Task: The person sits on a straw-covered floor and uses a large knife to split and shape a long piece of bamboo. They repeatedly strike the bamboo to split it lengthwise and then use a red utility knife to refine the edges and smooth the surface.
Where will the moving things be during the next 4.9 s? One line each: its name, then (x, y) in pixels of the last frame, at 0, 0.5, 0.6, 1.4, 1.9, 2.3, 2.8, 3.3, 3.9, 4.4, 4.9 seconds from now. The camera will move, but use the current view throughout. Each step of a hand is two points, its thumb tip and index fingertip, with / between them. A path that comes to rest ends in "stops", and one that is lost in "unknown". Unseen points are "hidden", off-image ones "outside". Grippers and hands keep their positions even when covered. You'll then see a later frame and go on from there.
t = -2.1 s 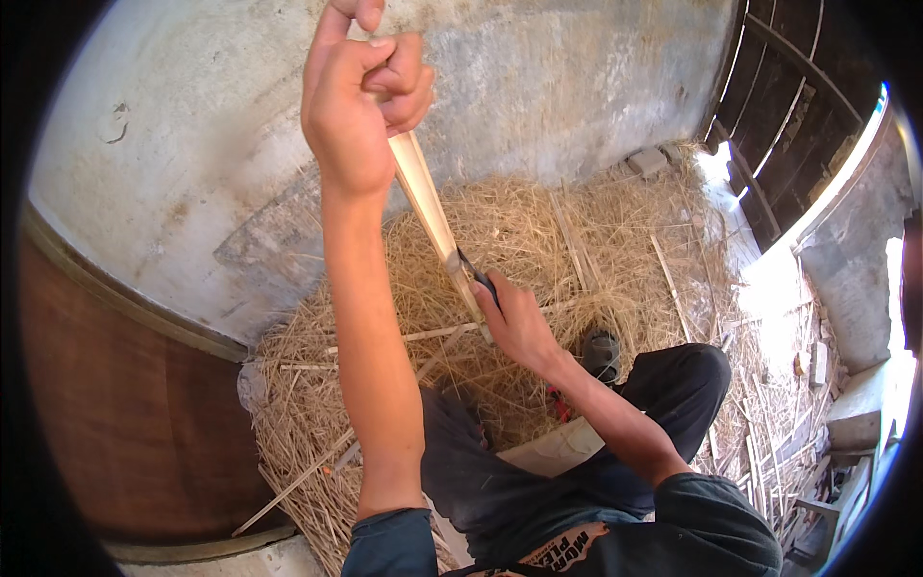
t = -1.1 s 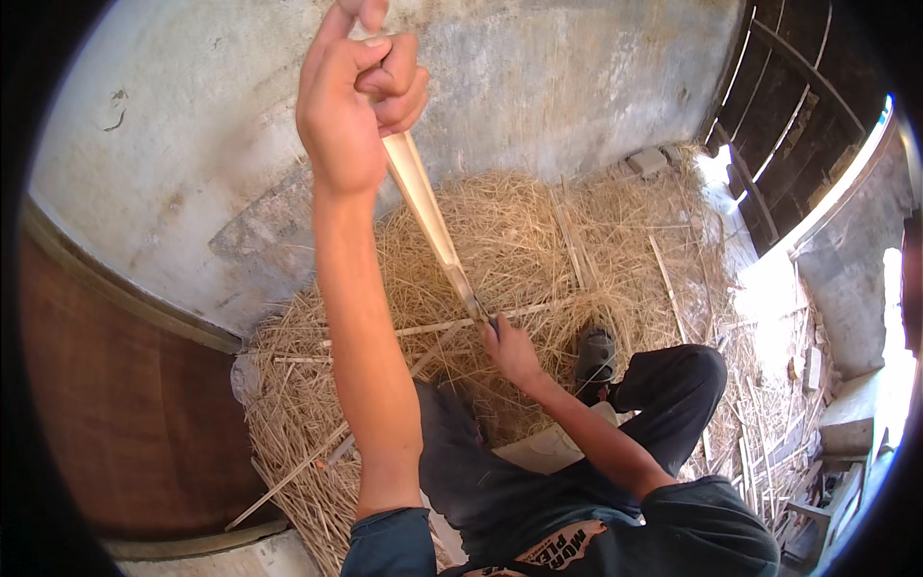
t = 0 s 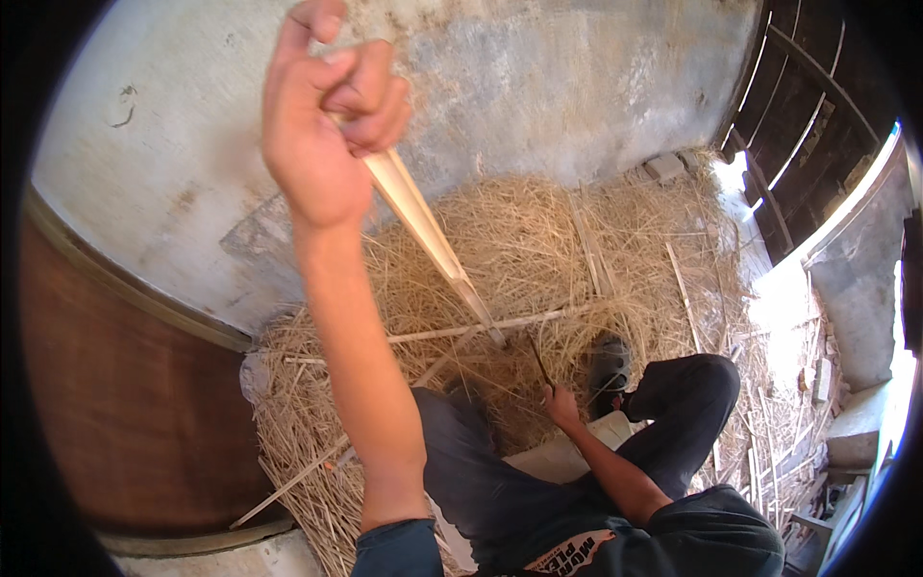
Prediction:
long split bamboo strip: (427, 234) (415, 232) (413, 234) (416, 246) (411, 247) (411, 247) (407, 249) (409, 249) (395, 268) (382, 264) (341, 392)
large black knife: (542, 365) (514, 318) (497, 321) (506, 289) (512, 273) (493, 326) (501, 340) (491, 332) (511, 334) (507, 349) (480, 348)
left hand: (335, 53)/(339, 27) (303, 61)/(304, 39) (302, 62)/(299, 42) (267, 91)/(264, 69) (263, 100)/(254, 84) (271, 94)/(262, 79) (262, 94)/(258, 79) (266, 101)/(260, 84) (221, 125)/(245, 71) (399, 242)/(383, 219) (297, 391)/(346, 402)
right hand: (541, 384)/(546, 391) (524, 359)/(524, 373) (512, 359)/(510, 372) (519, 333)/(515, 353) (520, 324)/(517, 335) (503, 354)/(508, 368) (515, 362)/(526, 361) (498, 350)/(506, 354) (520, 348)/(532, 340) (514, 359)/(522, 357) (498, 370)/(508, 370)

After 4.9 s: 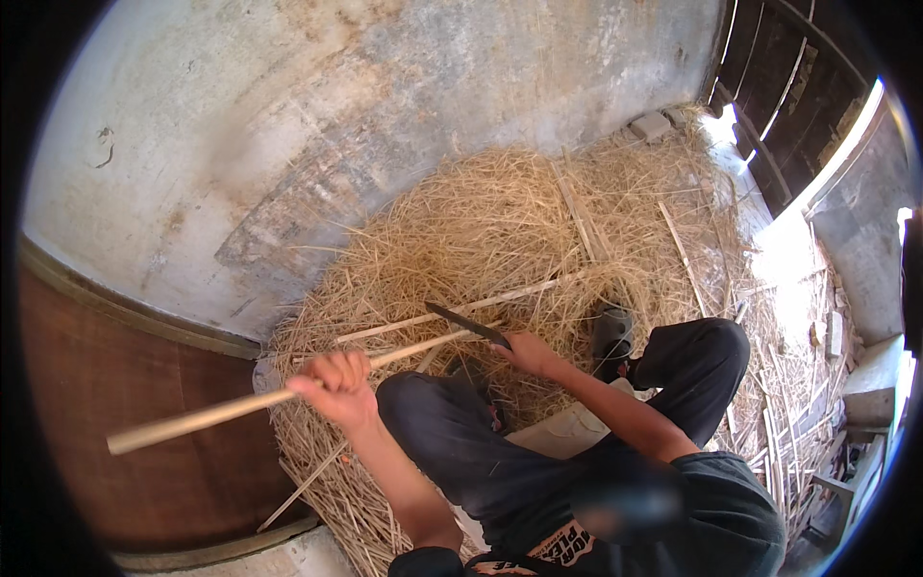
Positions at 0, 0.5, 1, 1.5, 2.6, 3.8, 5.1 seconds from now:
long split bamboo strip: (325, 381) (347, 451) (351, 461) (358, 432) (456, 342) (534, 269) (564, 316)
large black knife: (473, 326) (464, 353) (472, 317) (499, 258) (588, 165) (534, 212) (662, 118)
left hand: (282, 384)/(332, 390) (304, 479)/(355, 459) outside/(296, 555) outside/(271, 571) (357, 490)/(353, 444) (512, 403)/(492, 414) (515, 448)/(510, 460)
right hand: (493, 346)/(504, 345) (484, 378)/(495, 384) (492, 359)/(504, 357) (555, 279)/(564, 263) (549, 206)/(543, 230) (601, 241)/(605, 225) (661, 169)/(674, 184)

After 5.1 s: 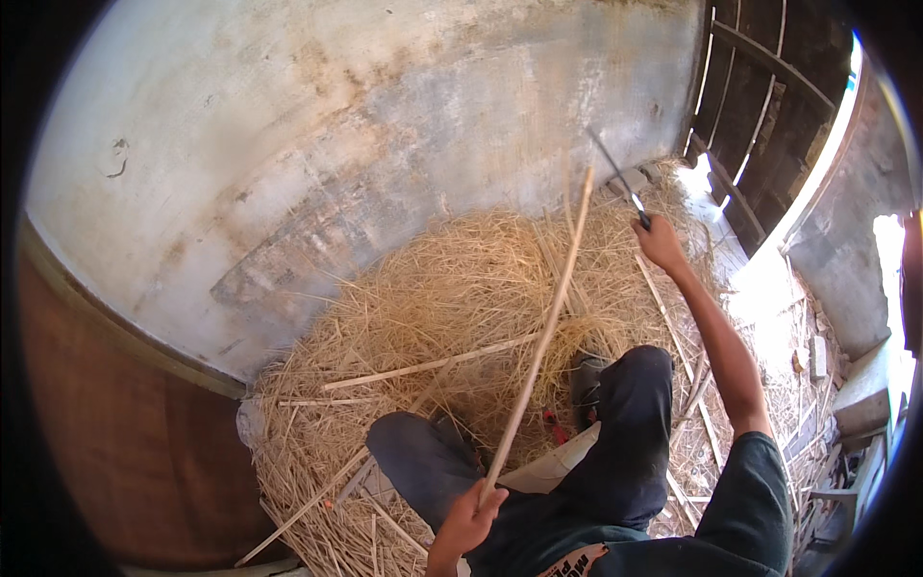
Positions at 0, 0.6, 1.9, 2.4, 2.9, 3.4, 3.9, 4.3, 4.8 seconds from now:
long split bamboo strip: (537, 364) (511, 348) (504, 356) (500, 369) (424, 343) (437, 323) (452, 312) (467, 307) (438, 320)
large black knife: (620, 177) (538, 281) (526, 270) (624, 158) (532, 294) (517, 357) stops
red utility knife: (555, 427) (555, 427) (555, 427) (555, 427) (555, 427) (555, 427) (542, 414) (559, 399) (531, 371)
left hand: (496, 486)/(492, 499) (491, 461)/(480, 473) (473, 477)/(479, 492) (447, 507)/(449, 521) (422, 475)/(434, 500) (420, 466)/(455, 501) (427, 460)/(465, 496) (431, 459)/(469, 493) (421, 457)/(457, 481)
right hand: (623, 224)/(637, 237) (572, 308)/(589, 295) (569, 300)/(587, 290) (631, 189)/(641, 202) (549, 308)/(565, 312) (546, 410)/(556, 398) (540, 435)/(546, 430) (548, 418)/(556, 406) (529, 381)/(542, 375)

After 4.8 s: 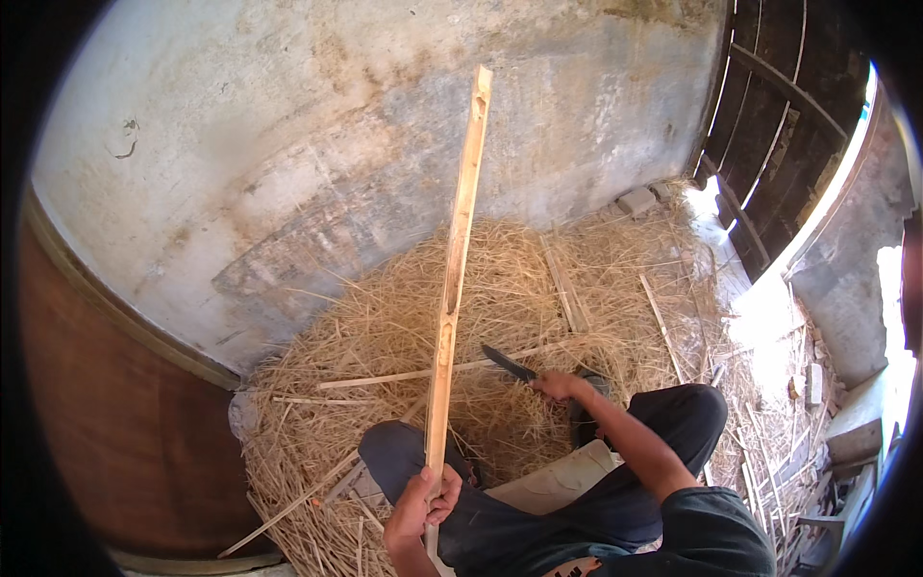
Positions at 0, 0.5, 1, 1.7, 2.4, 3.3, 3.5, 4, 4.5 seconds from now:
long split bamboo strip: (447, 329) (459, 335) (477, 339) (528, 317) (536, 308) (533, 315) (537, 315) (529, 336) (529, 379)
red utility knife: (535, 385) (551, 277) (577, 283) (587, 269) (594, 291) (625, 299) (619, 294) (594, 299) (603, 249)
left hand: (420, 465)/(454, 490) (432, 463)/(454, 489) (443, 466)/(454, 493) (466, 477)/(473, 487) (504, 410)/(493, 395) (487, 417)/(503, 435) (491, 423)/(500, 439) (486, 437)/(488, 454) (480, 476)/(484, 495)
right hand: (531, 393)/(543, 389) (544, 277)/(531, 268) (570, 262)/(553, 271) (567, 252)/(564, 272) (543, 288)/(564, 288) (579, 325)/(574, 296) (571, 335)/(572, 311) (548, 356)/(549, 333) (600, 247)/(602, 244)

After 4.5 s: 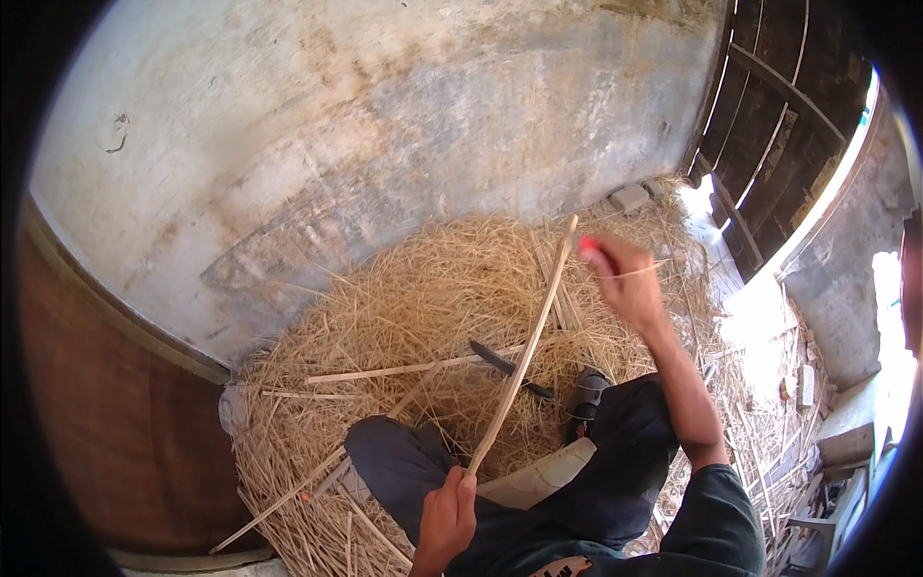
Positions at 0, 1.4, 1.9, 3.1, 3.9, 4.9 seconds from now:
long split bamboo strip: (516, 378) (489, 356) (511, 343) (500, 365) (520, 362) (521, 347)
red utility knife: (591, 251) (590, 253) (534, 349) (586, 284) (591, 288) (578, 302)
left hand: (466, 475)/(470, 493) (446, 440)/(476, 461) (463, 434)/(484, 456) (450, 449)/(476, 476) (491, 429)/(500, 424) (503, 429)/(511, 426)
right hand: (592, 246)/(594, 242) (592, 262)/(588, 249) (533, 361)/(533, 336) (567, 281)/(563, 267) (555, 299)/(557, 294) (563, 320)/(565, 298)

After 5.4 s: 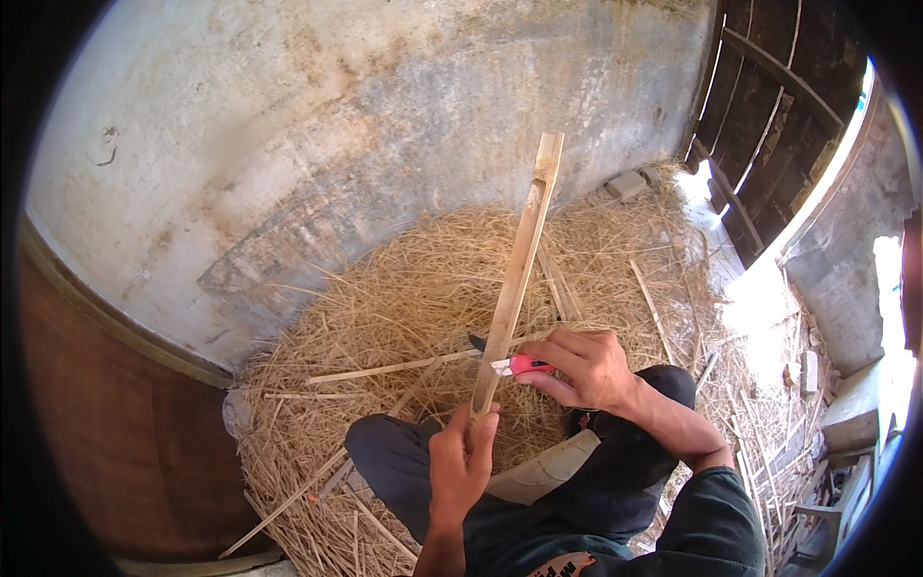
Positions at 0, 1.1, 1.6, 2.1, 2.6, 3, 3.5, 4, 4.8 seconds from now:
long split bamboo strip: (500, 335) (500, 372) (497, 372) (487, 371) (493, 398) (465, 396) (498, 387) (493, 365) (500, 350)
red utility knife: (528, 366) (583, 266) (580, 263) (560, 257) (621, 181) (585, 247) (598, 251) (578, 299) (533, 357)
left hand: (492, 416)/(492, 409) (482, 454)/(488, 453) (477, 452)/(482, 451) (473, 454)/(480, 458) (468, 473)/(466, 469) (458, 448)/(450, 439) (488, 442)/(476, 429) (486, 424)/(473, 406) (493, 416)/(483, 403)
right hand: (525, 381)/(528, 350) (573, 271)/(581, 255) (569, 270)/(578, 253) (552, 264)/(564, 248) (610, 185)/(616, 189) (563, 250)/(561, 250) (574, 243)/(569, 242) (565, 315)/(563, 288) (531, 370)/(532, 341)

